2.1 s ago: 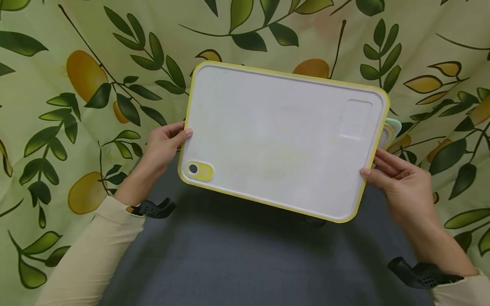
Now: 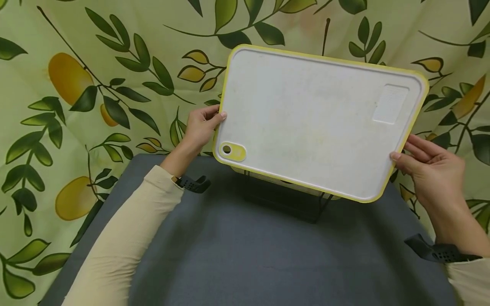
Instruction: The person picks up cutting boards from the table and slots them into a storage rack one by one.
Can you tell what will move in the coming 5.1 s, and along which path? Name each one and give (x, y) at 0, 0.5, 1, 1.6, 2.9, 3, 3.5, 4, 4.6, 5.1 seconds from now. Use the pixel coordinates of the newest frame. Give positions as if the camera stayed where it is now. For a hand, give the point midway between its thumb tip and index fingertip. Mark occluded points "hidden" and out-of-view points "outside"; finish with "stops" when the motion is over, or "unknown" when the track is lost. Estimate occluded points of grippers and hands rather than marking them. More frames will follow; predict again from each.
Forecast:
white cutting board with yellow rim: (318, 122) (320, 119) (322, 116) (320, 118) (319, 132) (319, 134) (315, 144) (309, 155) (307, 157) (300, 156)
mint green cutting board: (377, 120) (377, 120) (377, 120) (377, 120) (377, 120) (377, 120) (377, 120) (377, 120) (377, 120) (306, 104)
white cutting board with yellow rim: (283, 183) (283, 183) (283, 183) (283, 183) (283, 183) (283, 183) (283, 183) (283, 183) (283, 183) (305, 109)
left hand: (227, 108) (231, 106) (233, 105) (232, 105) (229, 121) (229, 123) (229, 132) (228, 142) (227, 147) (222, 152)
right hand: (406, 142) (408, 138) (406, 135) (404, 138) (399, 153) (398, 156) (392, 168) (384, 179) (377, 182) (371, 178)

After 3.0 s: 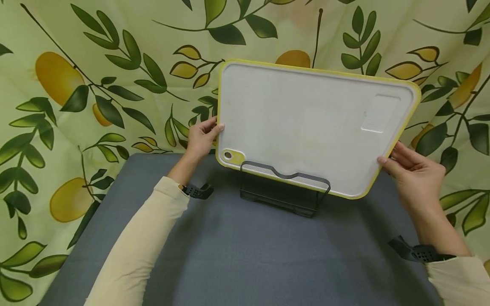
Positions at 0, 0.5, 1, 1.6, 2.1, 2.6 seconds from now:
white cutting board with yellow rim: (314, 128) (310, 139) (304, 150) (302, 152) (295, 151) (277, 150)
black wire storage rack: (282, 189) (282, 189) (282, 189) (282, 189) (279, 188) (267, 189)
mint green cutting board: hidden hidden (308, 99) (308, 99) (299, 99) (277, 98)
white cutting board with yellow rim: (283, 177) (283, 177) (283, 177) (283, 177) (299, 104) (276, 102)
left hand: (223, 119) (224, 129) (223, 139) (222, 144) (217, 149) unknown
right hand: (394, 149) (388, 161) (380, 172) (373, 176) (367, 172) (351, 164)

